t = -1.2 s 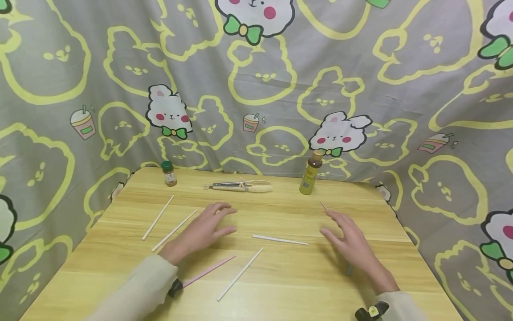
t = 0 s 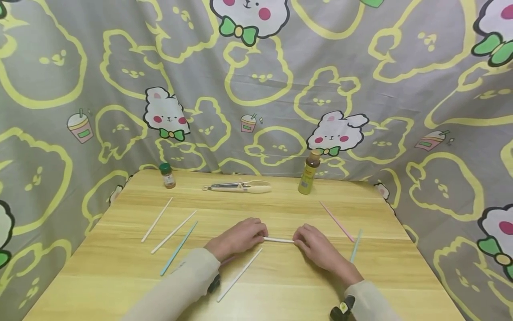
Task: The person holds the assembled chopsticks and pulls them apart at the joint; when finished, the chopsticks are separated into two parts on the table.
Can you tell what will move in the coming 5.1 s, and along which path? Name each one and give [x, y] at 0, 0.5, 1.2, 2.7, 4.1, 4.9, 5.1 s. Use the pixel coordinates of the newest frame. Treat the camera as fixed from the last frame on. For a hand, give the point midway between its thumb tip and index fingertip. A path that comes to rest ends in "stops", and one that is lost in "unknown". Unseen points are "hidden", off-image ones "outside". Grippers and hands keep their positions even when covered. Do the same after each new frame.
white chopstick, thick half: [267, 239] [261, 233] [255, 227] [235, 215] stops
white chopstick, thin half: [290, 242] [282, 235] [274, 229] [277, 215] hidden [277, 216] [277, 216]
left hand: [266, 241] [261, 235] [255, 231] [233, 218] [231, 226] [234, 280] [235, 283]
right hand: [295, 244] [285, 239] [273, 232] [274, 218] [265, 227] [250, 260] [250, 264]

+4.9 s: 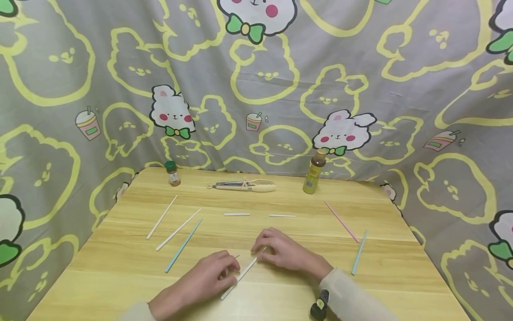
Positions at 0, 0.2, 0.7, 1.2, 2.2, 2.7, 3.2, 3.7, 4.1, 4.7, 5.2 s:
white chopstick, thick half: [235, 284] [237, 282] [240, 277] [243, 256] [259, 233] [259, 232] [227, 220] [231, 218] [240, 218] stops
white chopstick, thin half: [255, 259] [256, 259] [255, 262] [260, 248] [272, 234] [271, 233] [298, 225] [293, 221] [283, 220] [277, 222] [275, 221]
left hand: [238, 278] [239, 282] [240, 283] [244, 262] [260, 236] [260, 234] [229, 223] [231, 221] [240, 221] stops
right hand: [254, 259] [254, 263] [257, 263] [263, 249] [270, 238] [271, 238] [295, 229] [293, 224] [282, 223] [277, 224] [276, 224]

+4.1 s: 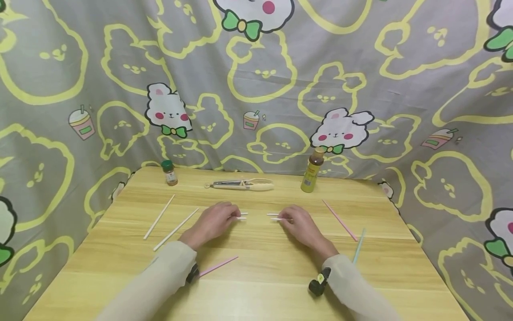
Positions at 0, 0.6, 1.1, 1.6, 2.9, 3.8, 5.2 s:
pink chopstick, thick half: [203, 275] [203, 275] [203, 275] [203, 275] [205, 271] [246, 240] hidden
pink chopstick, thin half: [224, 264] [224, 264] [224, 264] [224, 264] [227, 266] [258, 240] hidden
left hand: [238, 220] [240, 223] [238, 223] [219, 233] [207, 273] [246, 242] unknown
right hand: [280, 222] [275, 223] [274, 223] [275, 223] [276, 220] [259, 240] unknown

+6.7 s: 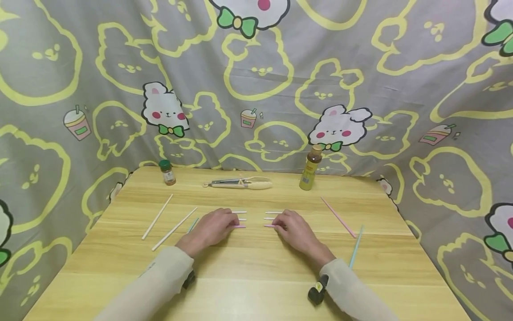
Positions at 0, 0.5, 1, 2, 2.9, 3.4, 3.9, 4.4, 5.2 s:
pink chopstick, thin half: [330, 207] [330, 207] [329, 207] [328, 206] [317, 210] [294, 205] [260, 223] [254, 228] [222, 216]
pink chopstick, thick half: [347, 227] [347, 227] hidden hidden [333, 214] [311, 209] [275, 224] [266, 228] [294, 218]
left hand: [236, 229] [235, 229] [235, 229] [236, 229] [236, 228] [239, 227] [258, 221] [255, 230] [224, 220]
right hand: [274, 229] [276, 225] [324, 207] [332, 218] [334, 215] [312, 209] [277, 224] [266, 230] [290, 222]

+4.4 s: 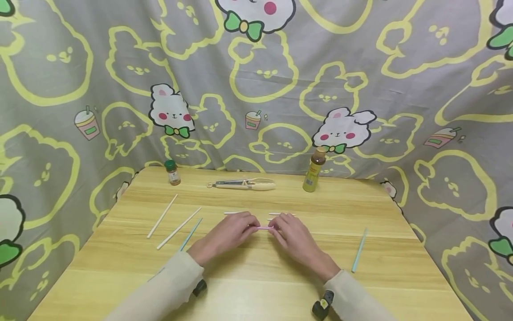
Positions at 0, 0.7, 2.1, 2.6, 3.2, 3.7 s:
pink chopstick, thin half: [258, 228] [226, 216] [239, 234] stops
pink chopstick, thick half: [270, 228] [297, 218] [274, 233] stops
left hand: [259, 231] [228, 220] [237, 237] [224, 228] [184, 249] [181, 251]
right hand: [270, 231] [294, 223] [277, 236] stops

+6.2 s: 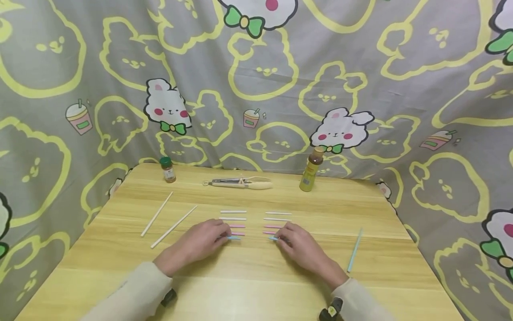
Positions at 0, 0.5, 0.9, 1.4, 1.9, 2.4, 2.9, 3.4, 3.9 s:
blue chopstick, thick half: [352, 260] [352, 260] [352, 260] [352, 260] [354, 261] [334, 246] [309, 236] [266, 242] [266, 237]
blue chopstick, thin half: [359, 238] [359, 238] [359, 238] [359, 238] [358, 243] [352, 245] [325, 238] [285, 241] [274, 238]
left hand: [227, 241] [230, 245] [231, 245] [231, 244] [231, 245] [231, 246] [232, 243] [261, 237] [265, 239]
right hand: [277, 242] [273, 246] [273, 245] [317, 233] [357, 242] [352, 248] [330, 241] [290, 241] [271, 240]

